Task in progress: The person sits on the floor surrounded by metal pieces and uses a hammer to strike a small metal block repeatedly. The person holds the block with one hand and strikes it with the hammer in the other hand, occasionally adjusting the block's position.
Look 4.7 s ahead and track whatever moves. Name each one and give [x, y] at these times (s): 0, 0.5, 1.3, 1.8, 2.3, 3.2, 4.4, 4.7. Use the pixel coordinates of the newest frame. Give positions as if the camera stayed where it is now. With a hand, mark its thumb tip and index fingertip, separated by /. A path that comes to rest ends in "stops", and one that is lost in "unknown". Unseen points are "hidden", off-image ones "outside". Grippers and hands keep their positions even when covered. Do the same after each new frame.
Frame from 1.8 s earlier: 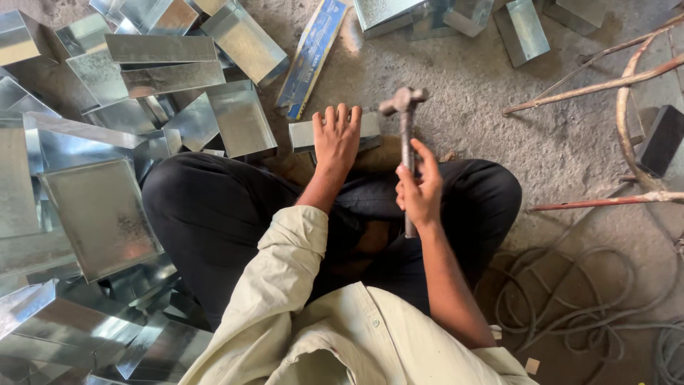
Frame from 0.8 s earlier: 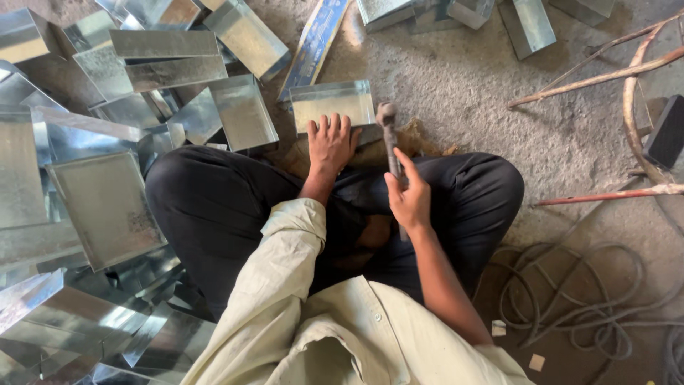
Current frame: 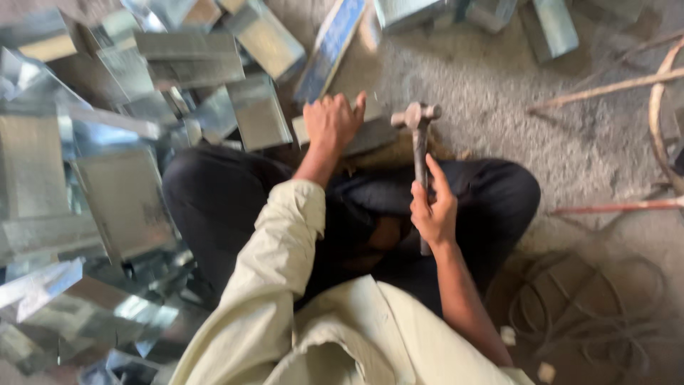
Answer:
ball-peen hammer: [420, 163] [469, 169] [436, 157] [413, 163] [396, 163] [388, 177] [395, 172] [429, 148]
small sheet-metal box: [336, 121] [375, 110] [328, 98] [352, 127] [342, 117] hidden hidden hidden
small sheet-metal box: [260, 111] [260, 111] [260, 111] [260, 111] [260, 111] [246, 121] [341, 147] [338, 128]
left hand: [365, 94]/[341, 109] [346, 108]/[349, 125] [354, 103]/[338, 110] [337, 115]/[324, 90] [321, 116]/[314, 107] [230, 110]/[219, 92] [341, 128]/[360, 116] [356, 129]/[362, 111]
right hand: [414, 185]/[427, 156] [446, 222]/[469, 187] [423, 188]/[444, 156] [400, 176]/[419, 150] [385, 177]/[406, 147] [373, 191]/[392, 159] [389, 188]/[401, 162] [416, 182]/[438, 152]

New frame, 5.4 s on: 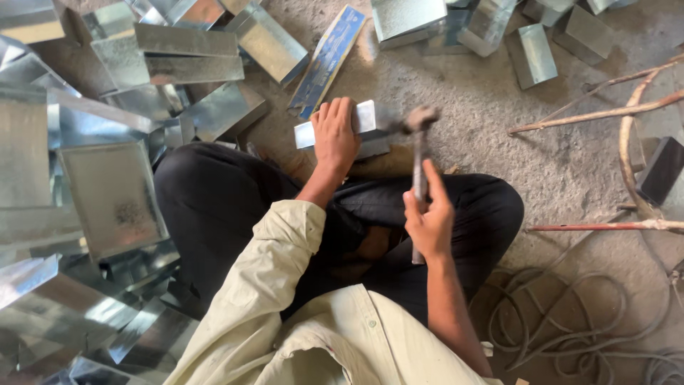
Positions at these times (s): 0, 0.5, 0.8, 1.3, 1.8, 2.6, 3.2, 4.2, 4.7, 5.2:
ball-peen hammer: [419, 171] [382, 143] [402, 124] [380, 145] [442, 138] [424, 158] [397, 172] [400, 168] [421, 167] [423, 173]
small sheet-metal box: [336, 126] [373, 120] [375, 120] [375, 123] [338, 131] [339, 136] [336, 118] [338, 114] [338, 136] [337, 136]
left hand: [353, 123]/[353, 111] [351, 130]/[346, 112] [353, 132]/[348, 112] [353, 132]/[348, 112] [359, 125]/[359, 117] [356, 126]/[356, 122] [359, 135]/[348, 122] [364, 138]/[351, 131] [364, 112]/[348, 132] [363, 111]/[348, 132]
right hand: [406, 192]/[426, 157] [382, 174]/[388, 132] [396, 177]/[416, 135] [379, 176]/[386, 139] [426, 178]/[454, 146] [415, 186]/[433, 159] [390, 183]/[405, 160] [396, 184]/[409, 158] [413, 195]/[428, 167] [412, 201]/[433, 176]

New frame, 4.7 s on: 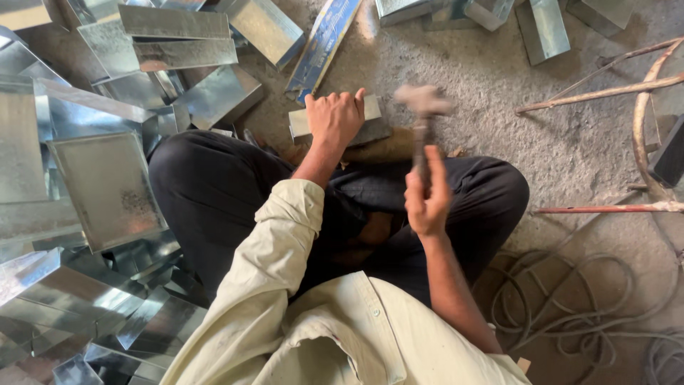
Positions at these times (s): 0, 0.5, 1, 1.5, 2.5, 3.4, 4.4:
ball-peen hammer: [420, 148] [423, 155] [462, 170] [412, 177] [401, 173] [432, 136] [389, 130]
small sheet-metal box: [335, 118] [334, 118] [332, 113] [331, 113] [338, 140] [342, 114] [376, 107]
left hand: [361, 92]/[346, 114] [361, 91]/[345, 114] [370, 97]/[347, 105] [365, 95]/[346, 106] [334, 122]/[352, 106] [363, 111]/[365, 100] [361, 117]/[356, 99]
right hand: [413, 177]/[428, 147] [412, 183]/[432, 157] [430, 203]/[471, 175] [402, 192]/[420, 168] [394, 194]/[407, 170] [419, 161]/[437, 135] [390, 157]/[398, 115]

